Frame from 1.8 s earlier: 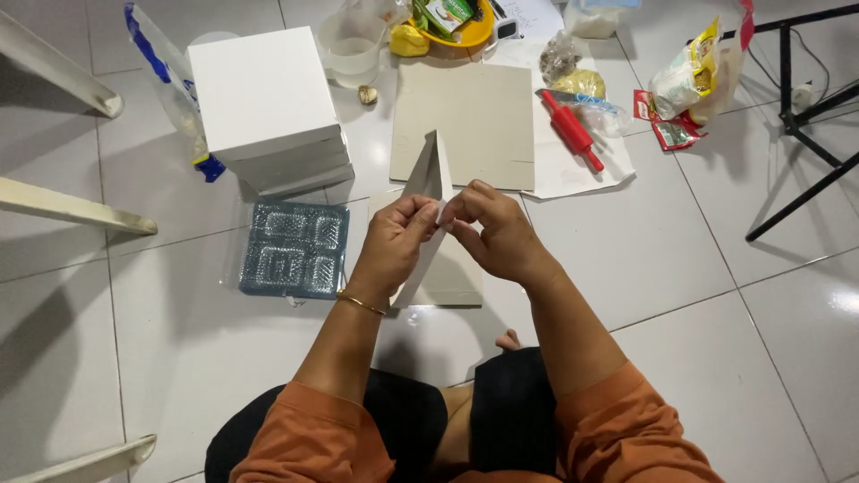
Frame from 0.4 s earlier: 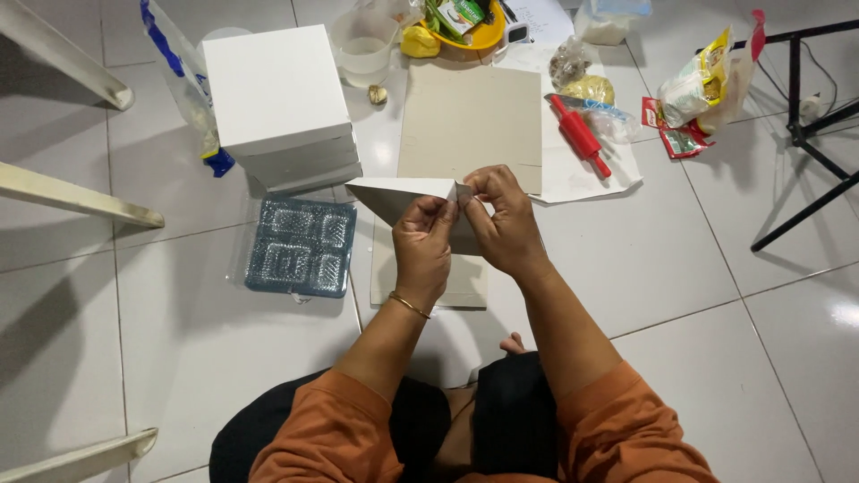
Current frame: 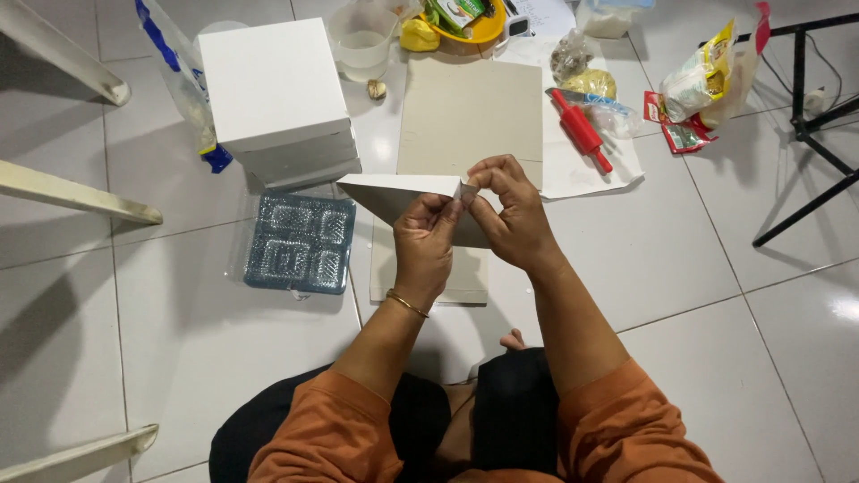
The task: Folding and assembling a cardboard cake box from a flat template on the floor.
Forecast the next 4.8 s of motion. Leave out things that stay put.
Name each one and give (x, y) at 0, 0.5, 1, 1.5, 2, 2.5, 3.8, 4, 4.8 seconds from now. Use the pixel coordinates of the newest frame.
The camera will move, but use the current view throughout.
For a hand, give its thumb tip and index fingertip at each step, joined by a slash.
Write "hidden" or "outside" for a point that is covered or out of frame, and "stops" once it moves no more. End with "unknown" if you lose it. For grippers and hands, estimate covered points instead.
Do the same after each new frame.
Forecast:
white cardboard box lid: (416, 204) (407, 203) (399, 197) (405, 205) (399, 196) (391, 186) (391, 173) (395, 175) (401, 188)
left hand: (457, 203)/(458, 204) (455, 207)/(460, 207) (456, 205)/(462, 207) (455, 211)/(456, 210) (463, 216)/(465, 216) (457, 217)/(463, 225) (462, 220)/(467, 229) (460, 220)/(464, 225) (458, 220)/(458, 223)
right hand: (468, 193)/(467, 198) (464, 197)/(469, 201) (463, 200)/(471, 202) (467, 206)/(471, 206) (471, 216)/(476, 210) (470, 220)/(479, 216) (472, 224)/(478, 224) (471, 226)/(478, 222) (475, 215)/(476, 221)

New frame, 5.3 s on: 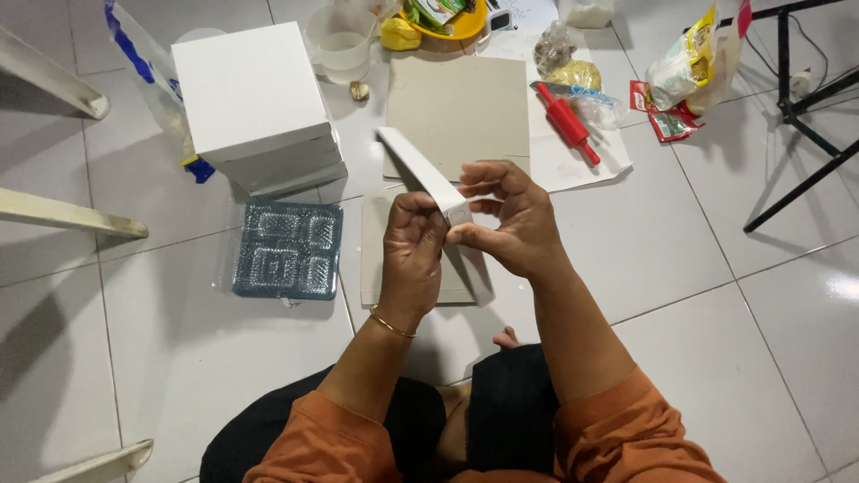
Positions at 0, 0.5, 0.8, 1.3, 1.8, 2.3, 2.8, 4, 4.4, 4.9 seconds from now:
white cardboard box lid: (436, 208) (413, 188) (426, 188) (427, 211) (425, 202) (415, 193) (410, 147) (358, 200) (356, 198) (372, 213)
left hand: (438, 212)/(435, 208) (430, 197)/(440, 213) (441, 209)/(441, 215) (426, 201)/(431, 221) (438, 211)/(437, 228) (439, 221)/(459, 217) (432, 209)/(430, 203) (418, 210)/(433, 217) (410, 202)/(432, 208) (401, 202)/(408, 220)
right hand: (442, 235)/(462, 172) (435, 217)/(451, 178) (435, 205)/(443, 178) (423, 232)/(436, 179) (445, 221)/(437, 209) (485, 174)/(453, 146) (440, 241)/(462, 160) (453, 215)/(468, 199) (477, 206)/(457, 208) (475, 206)/(457, 220)

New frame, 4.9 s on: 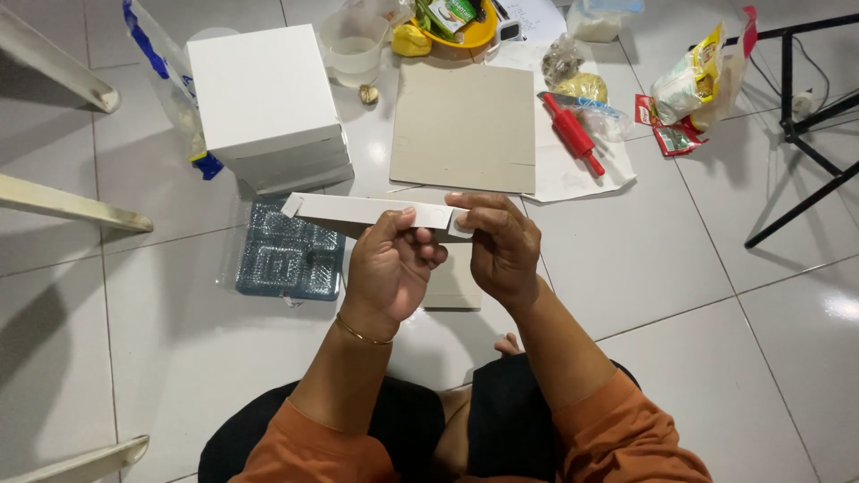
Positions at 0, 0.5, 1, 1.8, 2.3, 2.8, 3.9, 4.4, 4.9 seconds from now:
white cardboard box lid: (377, 217) (338, 192) (356, 189) (415, 210) (403, 215) (399, 219) (376, 183) (378, 177) (376, 159)
left hand: (406, 208)/(412, 225) (416, 212)/(426, 227) (452, 241)/(447, 227) (445, 243)/(443, 237) (439, 245)/(438, 236) (447, 249)/(439, 234) (447, 234)/(438, 226) (440, 227)/(442, 227) (441, 214)/(425, 209)
right hand: (479, 214)/(461, 227) (438, 224)/(438, 212) (450, 220)/(447, 220) (458, 231)/(457, 242) (454, 243)/(460, 246) (460, 238)/(468, 243) (447, 234)/(454, 234) (441, 221)/(458, 230) (438, 221)/(452, 231)

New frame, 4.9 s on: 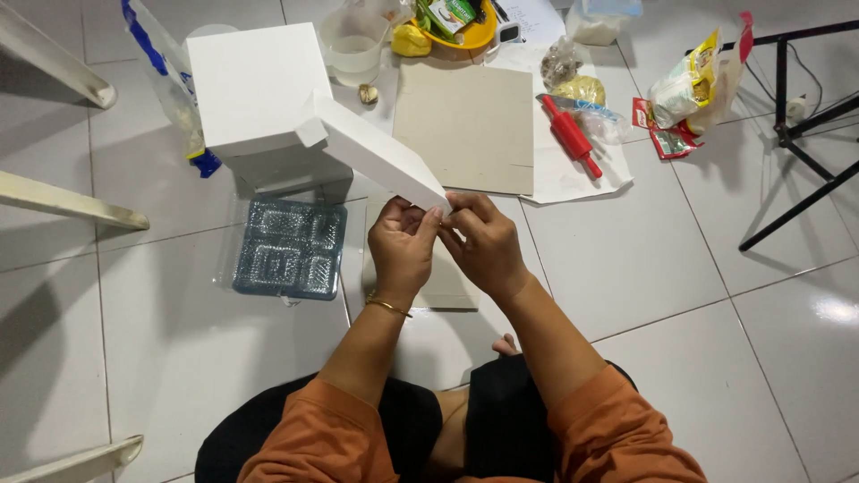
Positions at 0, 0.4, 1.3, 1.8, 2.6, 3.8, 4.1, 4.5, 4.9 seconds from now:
white cardboard box lid: (376, 154) (385, 154) (422, 154) (415, 201) (436, 232) (398, 235) (399, 246) stops
left hand: (440, 210)/(424, 205) (442, 212)/(428, 199) (444, 218)/(432, 192) (421, 202)/(424, 211) (412, 205)/(412, 216) (433, 217)/(438, 218) (435, 215)/(442, 221) (432, 221)/(442, 226) (434, 214)/(435, 216)
right hand: (437, 217)/(451, 226) (459, 215)/(457, 207) (475, 196)/(468, 174) (443, 216)/(442, 205) (452, 206)/(440, 204) (446, 209)/(450, 213) stops

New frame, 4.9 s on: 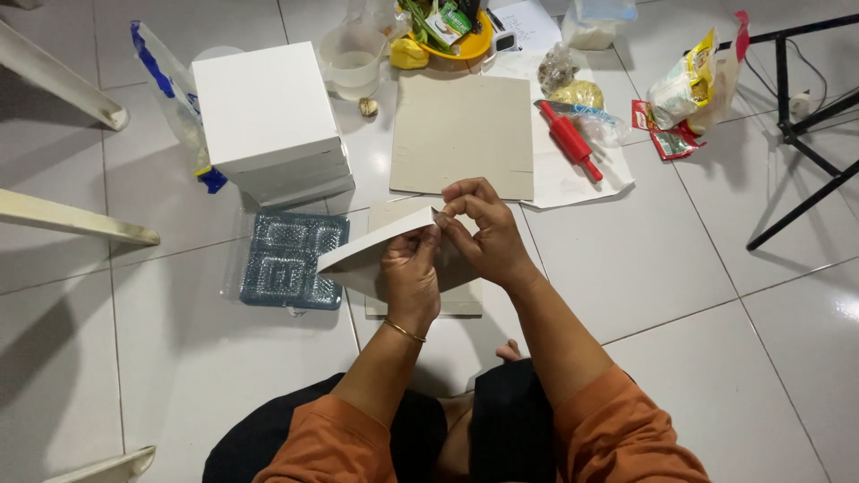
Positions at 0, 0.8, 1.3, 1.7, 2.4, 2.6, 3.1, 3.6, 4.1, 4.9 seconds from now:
white cardboard box lid: (397, 256) (379, 229) (386, 244) (386, 252) (376, 244) (375, 241) (379, 225) (404, 253) (401, 247) (418, 211)
left hand: (433, 224)/(435, 226) (424, 232)/(431, 238) (429, 234)/(437, 242) (432, 234)/(435, 238) (421, 235)/(427, 241) (422, 234)/(428, 240) (428, 237)/(436, 244) (423, 230)/(423, 234) (427, 232)/(428, 235) (433, 230)/(434, 236)
right hand: (440, 221)/(444, 222) (434, 229)/(438, 227) (438, 227)/(443, 227) (435, 230)/(438, 227) (434, 230)/(434, 225) (433, 233)/(437, 225) (436, 245)/(443, 232) (437, 238)/(439, 234) (438, 237)/(438, 235) (431, 237)/(443, 235)

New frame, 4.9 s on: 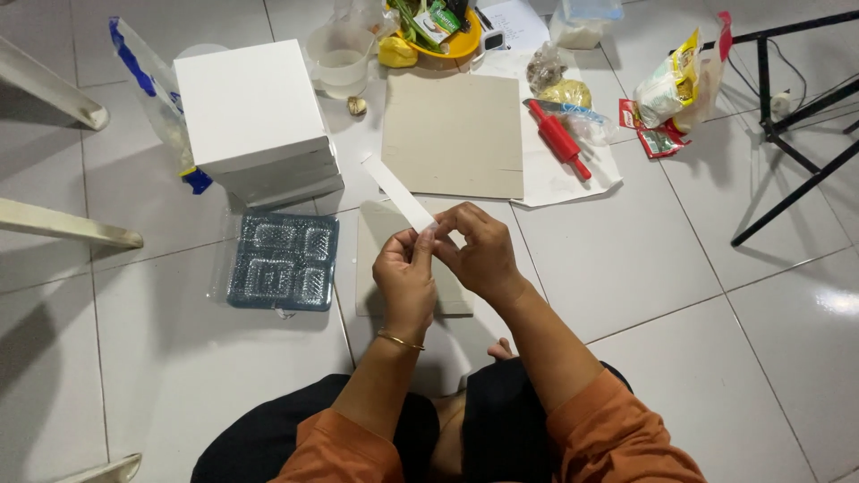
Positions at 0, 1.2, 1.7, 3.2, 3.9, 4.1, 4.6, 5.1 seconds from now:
white cardboard box lid: (413, 212) (412, 258) (426, 243) (429, 260) (414, 227) (417, 229) (425, 207) (383, 156)
left hand: (429, 230)/(429, 236) (413, 231)/(428, 211) (437, 246)/(434, 230) (360, 216)/(346, 204) (365, 246)/(353, 221) (366, 245)/(355, 224) (361, 228)/(343, 207) (322, 221)/(307, 192)
right hand: (426, 238)/(439, 236) (429, 230)/(444, 198) (440, 226)/(438, 217) (483, 197)/(480, 184) (470, 228)/(474, 203) (472, 229)/(476, 206) (469, 250)/(469, 214) (425, 215)/(447, 165)

